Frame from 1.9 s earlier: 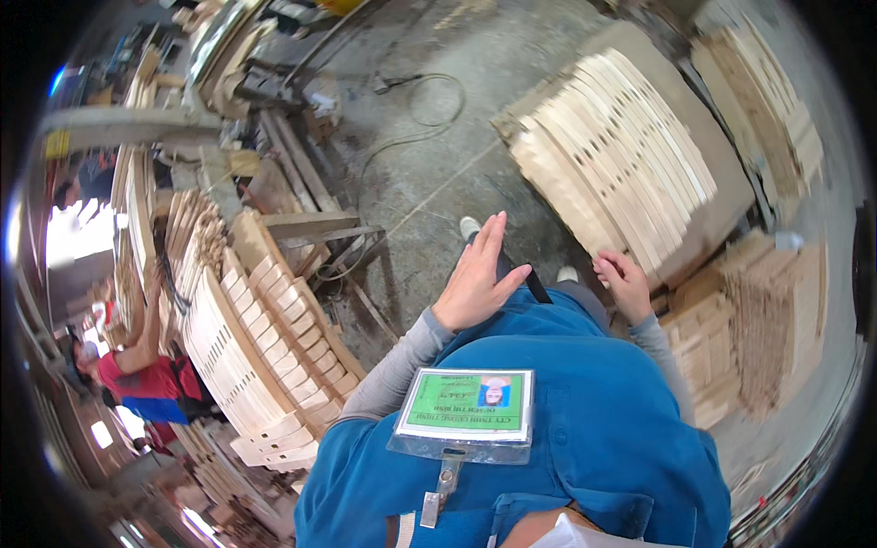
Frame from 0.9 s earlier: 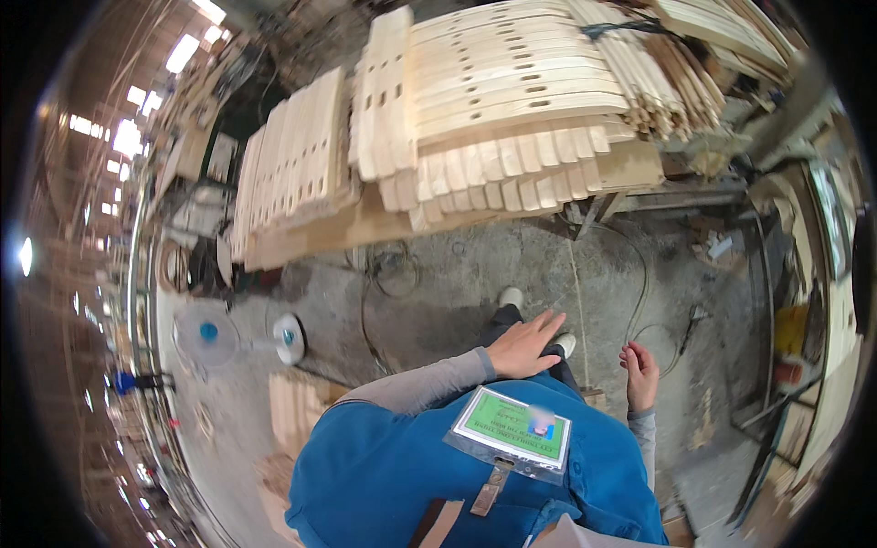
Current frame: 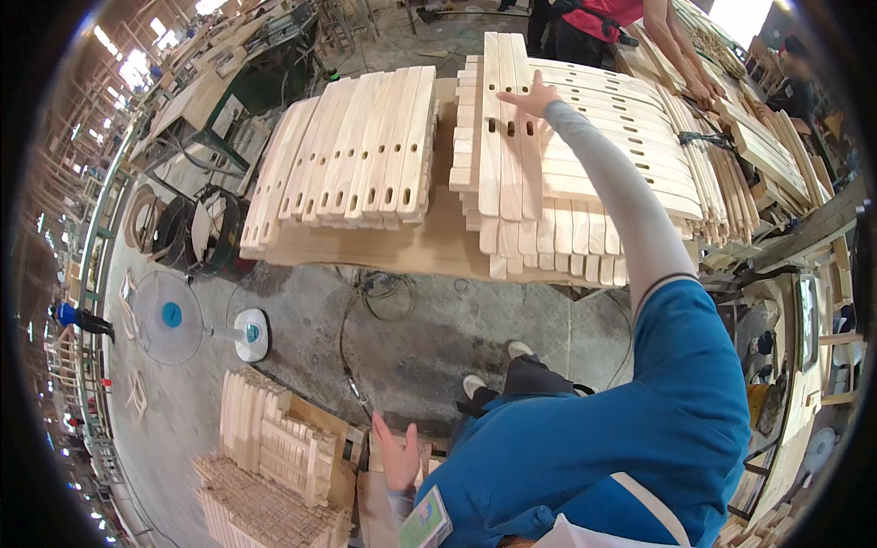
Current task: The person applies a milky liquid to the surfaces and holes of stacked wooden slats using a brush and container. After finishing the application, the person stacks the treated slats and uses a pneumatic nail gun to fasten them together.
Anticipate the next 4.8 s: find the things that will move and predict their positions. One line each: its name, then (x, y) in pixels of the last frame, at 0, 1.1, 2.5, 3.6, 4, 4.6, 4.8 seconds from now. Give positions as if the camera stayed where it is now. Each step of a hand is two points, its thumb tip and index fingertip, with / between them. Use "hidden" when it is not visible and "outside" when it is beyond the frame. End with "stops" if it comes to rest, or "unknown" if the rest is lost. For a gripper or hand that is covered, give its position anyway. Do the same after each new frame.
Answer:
metal air gun with long nozzle: (356, 393) (356, 393) (356, 393) (358, 413) (430, 494) (546, 477) (557, 465)
bunch of three slotted wooden slats: (508, 126) (638, 147) hidden hidden hidden hidden hidden
left hand: (413, 428)/(375, 413) (492, 364)/(448, 355) (436, 488)/(437, 519) (379, 455)/(392, 462) (414, 502)/(423, 492) (551, 477)/(539, 472) (564, 479)/(543, 498)
right hand: (493, 99)/(533, 68) (599, 98)/(613, 75) (354, 394)/(353, 386) (363, 407)/(362, 406) (434, 484)/(411, 481) (572, 463)/(567, 460) (579, 460)/(586, 456)

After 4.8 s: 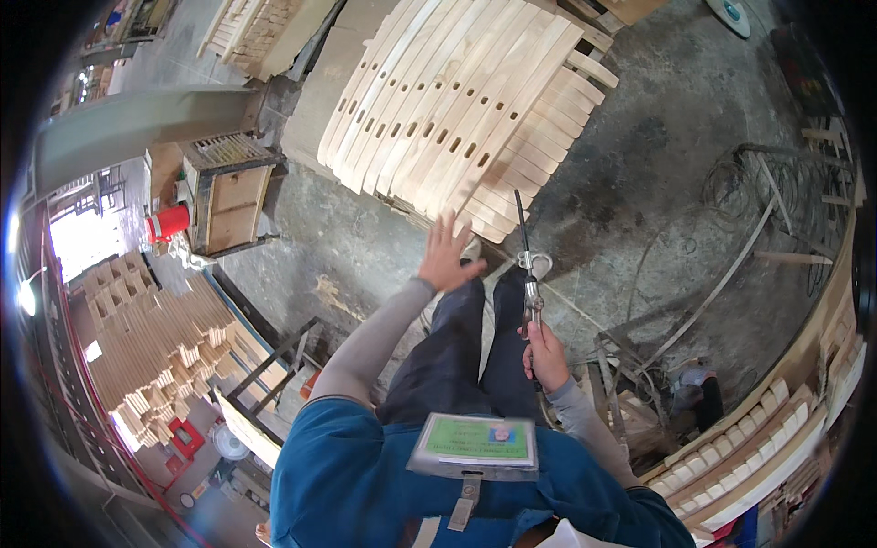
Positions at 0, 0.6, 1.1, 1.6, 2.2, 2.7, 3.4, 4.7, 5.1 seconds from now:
metal air gun with long nozzle: (530, 278) (451, 240) (443, 226) (409, 206) (348, 153) (475, 254) (476, 219) (491, 225) (435, 162)
left hand: (485, 263)/(469, 218) (478, 200)/(444, 157) (474, 199)/(440, 149) (407, 163)/(366, 130) (375, 146)/(335, 118) unknown
right hand: (531, 324)/(521, 327) (465, 272)/(461, 287) (444, 255)/(452, 243) (409, 236)/(418, 222) (348, 181)/(359, 173) (465, 279)/(478, 265) (467, 243)/(479, 230) (483, 261)/(492, 245) (423, 193)/(433, 182)

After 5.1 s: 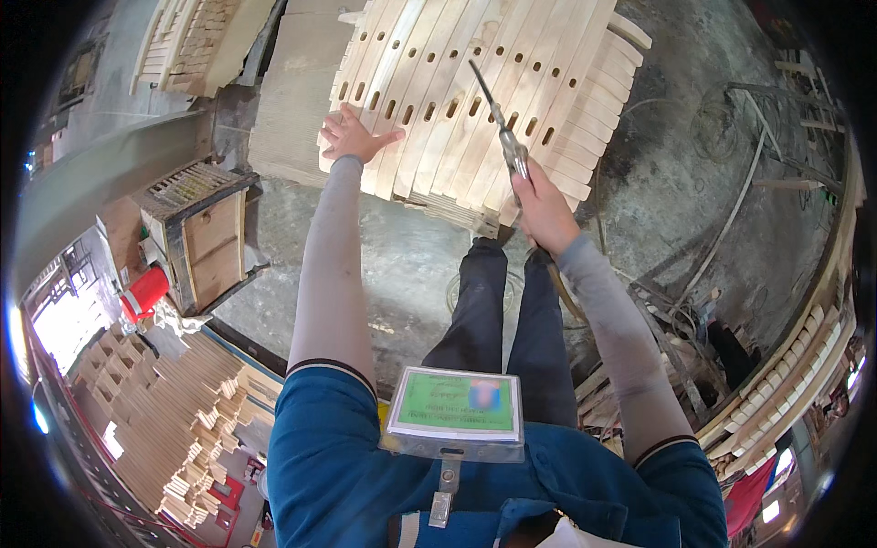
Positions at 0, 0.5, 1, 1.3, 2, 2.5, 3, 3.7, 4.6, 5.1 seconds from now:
metal air gun with long nozzle: (511, 145) (573, 223) (612, 214) (627, 189) (648, 68) (623, 15) (619, 31) stops
bunch of four slotted wooden slats: (522, 90) (522, 90) (522, 90) (522, 90) (522, 90) (522, 90) (532, 93) (544, 93) (658, 255) hidden
single curved slotted wooden slat: (354, 60) (354, 60) (354, 60) (366, 46) (368, 38) stops
left hand: (403, 135)/(340, 106) (416, 129)/(363, 113) (416, 122)/(388, 118) (369, 139)/(362, 134) (457, 161)/(450, 164) (445, 185)/(447, 195) (506, 166)/(472, 153) (528, 151)/(489, 139) (578, 344)/(578, 265) unknown
right hand: (511, 186)/(509, 169) (589, 257)/(583, 232) (645, 244)/(628, 225) (650, 230)/(634, 210) (650, 105)/(648, 99) (611, 43)/(618, 43) (605, 94)/(628, 86) (553, 132)/(563, 119) (631, 302)/(669, 241) (824, 426)/(824, 412)

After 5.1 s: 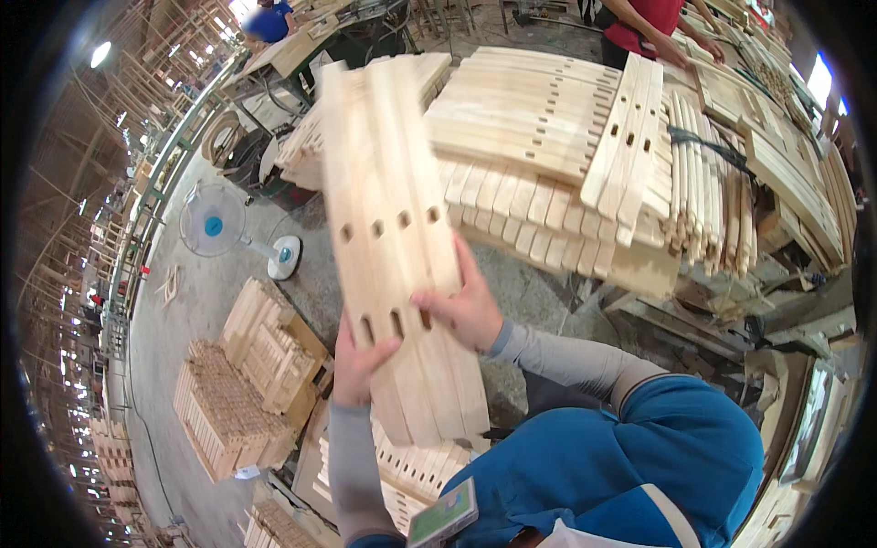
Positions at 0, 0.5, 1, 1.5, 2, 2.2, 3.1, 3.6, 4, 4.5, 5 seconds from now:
bunch of four slotted wooden slats: (397, 253) (478, 104) (461, 121) stops
bunch of three curved slotted slats: (382, 488) (382, 488) (382, 488) (382, 488) (380, 480) (379, 466) (408, 431) (470, 193) (559, 121) (511, 107) (511, 107)
bunch of three curved slotted slats: (377, 506) (377, 506) (377, 506) (377, 506) (377, 506) (377, 506) (411, 500) (421, 481) (386, 446) (324, 274) (496, 102)
left hand: (398, 342)/(371, 294) (455, 107)/(458, 105) (433, 281)/(429, 277) (441, 510)/(454, 516) (449, 514)/(454, 505) (458, 482)/(461, 483) (434, 496)/(412, 510) (425, 468)/(397, 469) (417, 467)/(384, 466) (357, 353)/(302, 317) (499, 127)/(463, 62)
right hand: (421, 298)/(444, 235) (489, 107)/(509, 99) (462, 161)/(466, 129) (387, 420)/(376, 415) (391, 477)/(371, 457) (394, 478)/(372, 455) (403, 438)/(414, 424) (460, 165)/(466, 150) (540, 87)/(573, 84) (447, 178)/(438, 143) (510, 69)/(505, 64)

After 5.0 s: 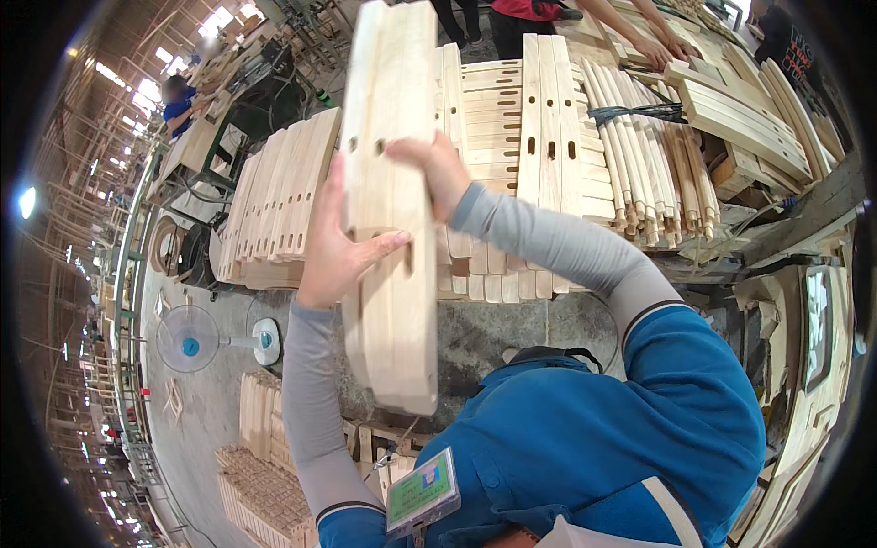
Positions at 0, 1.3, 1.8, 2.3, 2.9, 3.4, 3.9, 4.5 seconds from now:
bunch of three curved slotted slats: (391, 205) (478, 164) (480, 167) (459, 149) hidden hidden hidden hidden
single curved slotted wooden slat: outside outside outside outside outside outside outside (454, 534)
left hand: (404, 230)/(342, 159) (345, 219)/(328, 216) (340, 224)/(332, 216) (341, 248)/(330, 238) (461, 453)/(461, 452) (493, 511)/(510, 511) (471, 537)/outside (468, 530)/(473, 539)
right hand: (396, 144)/(390, 133) (451, 123)/(497, 106) (451, 137)/(485, 113) (358, 176)/(372, 158) (345, 418)/(343, 415) (391, 461)/(380, 450) (388, 444)/(375, 441) (397, 441)/(396, 436)

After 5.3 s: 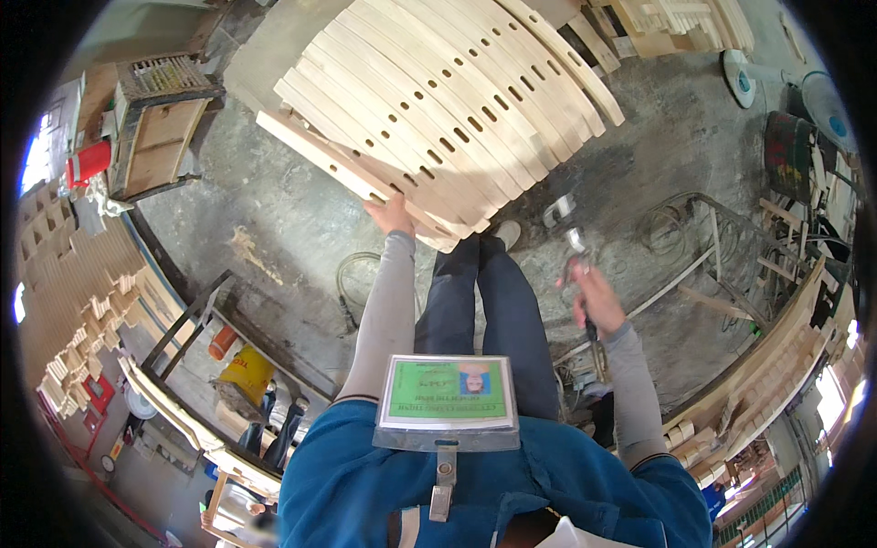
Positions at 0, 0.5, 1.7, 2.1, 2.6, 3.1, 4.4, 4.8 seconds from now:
metal air gun with long nozzle: (573, 240) (481, 288) (541, 204) (558, 204) (493, 262) (560, 189) (619, 110) (456, 189)
single curved slotted wooden slat: (349, 174) (399, 203) (444, 207) (439, 212) (422, 210) (401, 202) (411, 188) (388, 179)
right hand: (574, 269)/(562, 272) (487, 309)/(496, 312) (537, 233)/(536, 240) (549, 229)/(551, 235) (509, 267)/(516, 264) (563, 220)/(568, 216) (612, 132)/(614, 133) (483, 201)/(485, 194)

